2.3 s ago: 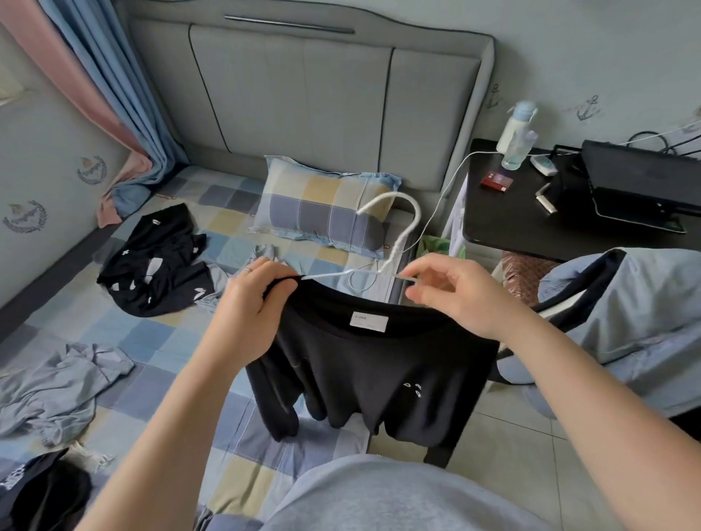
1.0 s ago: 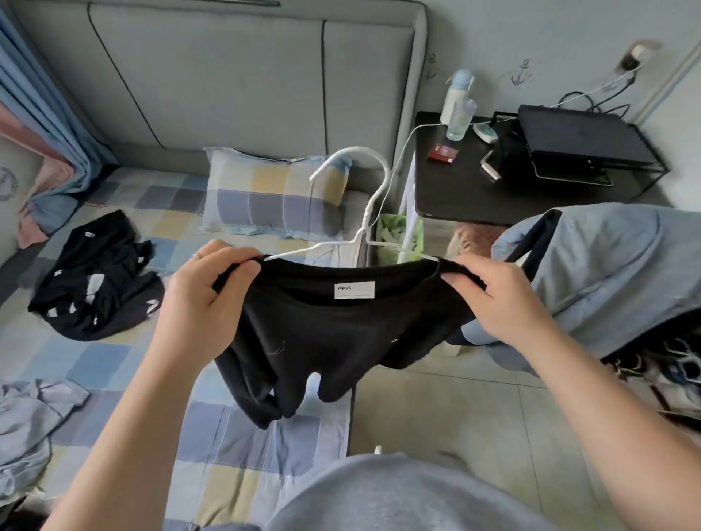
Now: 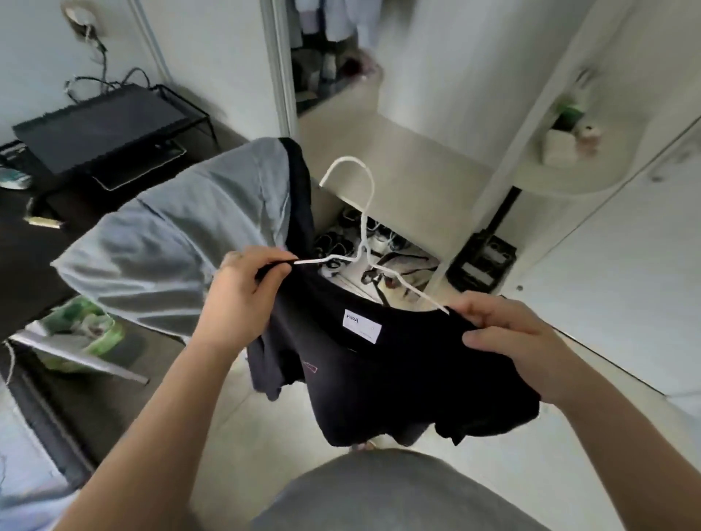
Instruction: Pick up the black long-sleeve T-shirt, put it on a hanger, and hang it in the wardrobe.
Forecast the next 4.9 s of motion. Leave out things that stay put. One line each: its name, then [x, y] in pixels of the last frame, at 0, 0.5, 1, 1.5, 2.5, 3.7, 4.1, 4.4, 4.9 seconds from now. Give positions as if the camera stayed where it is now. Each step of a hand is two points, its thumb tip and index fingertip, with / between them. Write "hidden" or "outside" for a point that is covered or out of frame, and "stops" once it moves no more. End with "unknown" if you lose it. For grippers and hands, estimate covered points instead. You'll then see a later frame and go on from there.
black long-sleeve T-shirt: [389, 372] [463, 291] [387, 159] outside outside outside outside outside hidden
white wire hanger: [364, 252] [470, 153] outside outside outside outside outside outside hidden
left hand: [283, 267]/[295, 262] [405, 237]/[411, 233] [369, 121]/[372, 111] outside outside outside outside outside unknown
right hand: [462, 337]/[439, 331] [479, 238]/[471, 221] [391, 43]/[402, 35] outside outside outside outside outside unknown

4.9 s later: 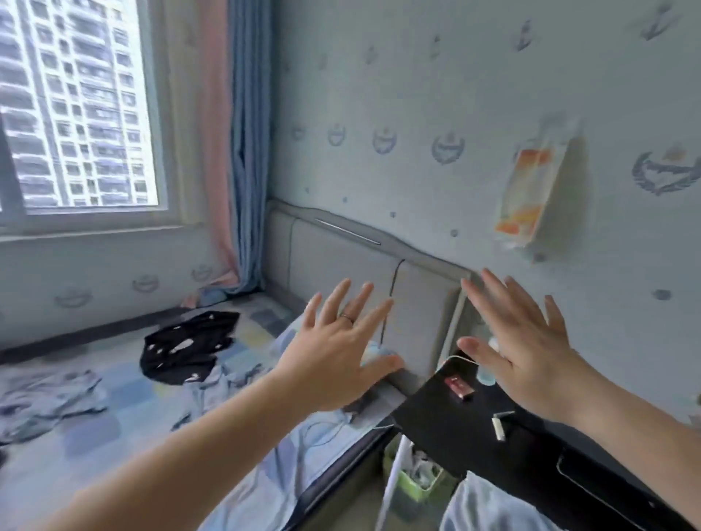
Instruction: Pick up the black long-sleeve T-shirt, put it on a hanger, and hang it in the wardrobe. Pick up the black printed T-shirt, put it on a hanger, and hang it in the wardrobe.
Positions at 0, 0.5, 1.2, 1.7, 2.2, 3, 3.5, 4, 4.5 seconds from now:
black T-shirt with white print: [186, 345] [186, 345] [186, 345] [186, 345] [186, 345] [171, 352] [171, 354] [185, 356] [179, 374]
left hand: [405, 355]/[391, 291] [143, 435]/[124, 408] [160, 369]/[149, 363] [156, 358]/[152, 355] [177, 337]/[170, 336] [201, 364]/[194, 357] [197, 362]/[194, 360] [190, 379]/[195, 381] [175, 403]/[183, 400]
right hand: [471, 336]/[468, 275] [205, 390]/[211, 359] [193, 343]/[202, 340] [187, 342]/[196, 333] [202, 329]/[206, 321] [202, 354]/[203, 352] [202, 355]/[206, 357] [206, 377]/[209, 384] [199, 390]/[210, 387]

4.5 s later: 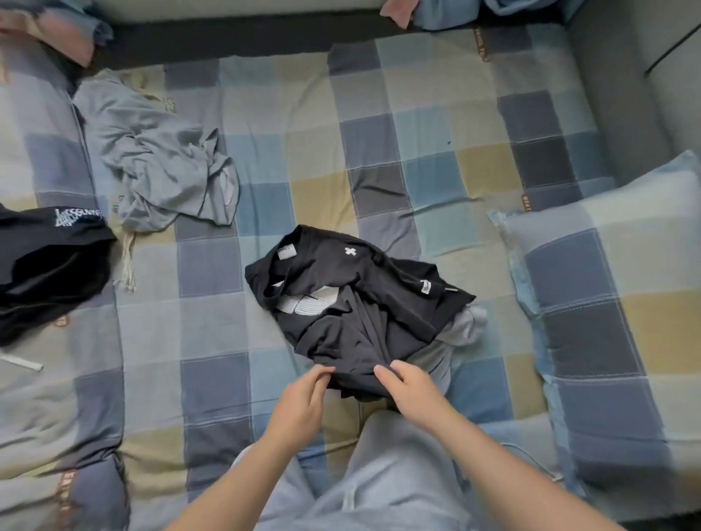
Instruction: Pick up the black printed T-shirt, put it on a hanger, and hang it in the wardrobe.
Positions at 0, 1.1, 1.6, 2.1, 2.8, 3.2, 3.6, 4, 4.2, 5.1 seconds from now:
black T-shirt with white print: [350, 307] outside hidden hidden hidden hidden hidden hidden hidden hidden
left hand: [326, 373]/[341, 373] outside outside unknown
right hand: [377, 365]/[399, 384] outside unknown

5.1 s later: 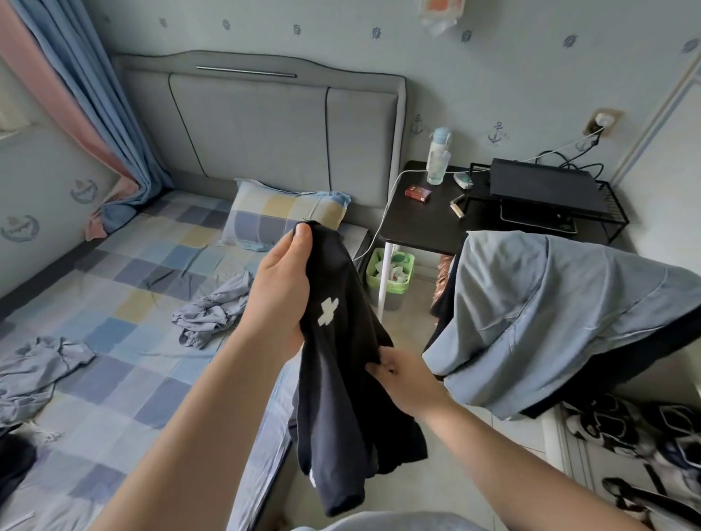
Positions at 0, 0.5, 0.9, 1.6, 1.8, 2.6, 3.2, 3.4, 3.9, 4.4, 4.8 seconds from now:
black T-shirt with white print: [345, 372] [362, 395] [426, 389] [342, 404] [332, 412] [413, 343] [405, 394] [368, 413] [329, 426] [406, 406] [401, 397]
left hand: [306, 224]/[333, 235] [335, 291]/[322, 288] [421, 403]/[398, 375] [335, 312]/[353, 318] [345, 312]/[360, 320] [388, 380]/[391, 343] [365, 339]/[378, 338] [357, 332]/[379, 339] [345, 324]/[346, 330] [365, 377]/[356, 371] [371, 349]/[366, 348]
right hand: [367, 363]/[376, 377] [415, 320]/[436, 339] [406, 272]/[404, 298] [370, 353]/[376, 315] [371, 357]/[369, 339] [427, 238]/[414, 255] [513, 273]/[512, 284] [463, 333]/[477, 317] [347, 348]/[341, 350] [448, 314]/[434, 311] [472, 389]/[463, 368]

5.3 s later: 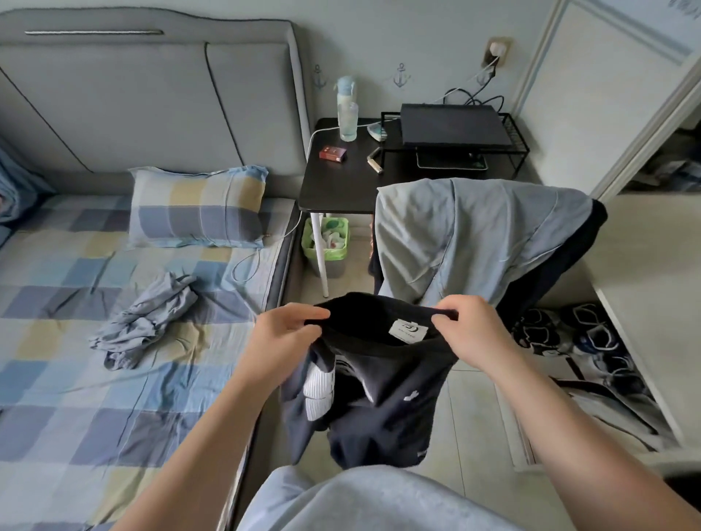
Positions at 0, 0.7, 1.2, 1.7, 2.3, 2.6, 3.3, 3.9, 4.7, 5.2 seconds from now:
black T-shirt with white print: [367, 389] [612, 334] outside outside outside outside outside outside outside [153, 157]
left hand: [315, 328]/[330, 317] [584, 306]/[585, 294] outside outside unknown
right hand: [437, 316]/[425, 319] [649, 242]/[643, 240] outside unknown

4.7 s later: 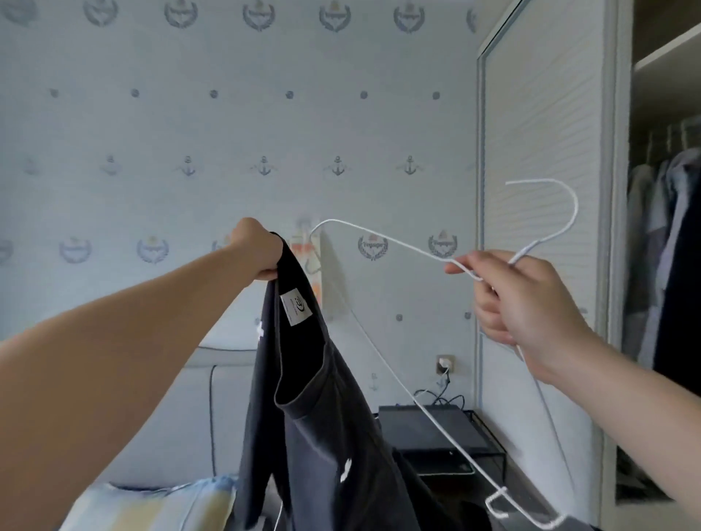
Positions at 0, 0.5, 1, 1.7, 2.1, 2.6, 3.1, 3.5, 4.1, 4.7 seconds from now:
black T-shirt with white print: [323, 427] outside outside outside outside outside outside outside outside outside
white wire hanger: [513, 261] [390, 371] outside outside outside outside outside outside outside outside
left hand: [260, 246]/[268, 246] [156, 333]/[159, 332] outside outside outside outside outside outside outside outside
right hand: [471, 253]/[448, 273] [338, 363]/[310, 377] outside outside outside outside outside outside outside outside

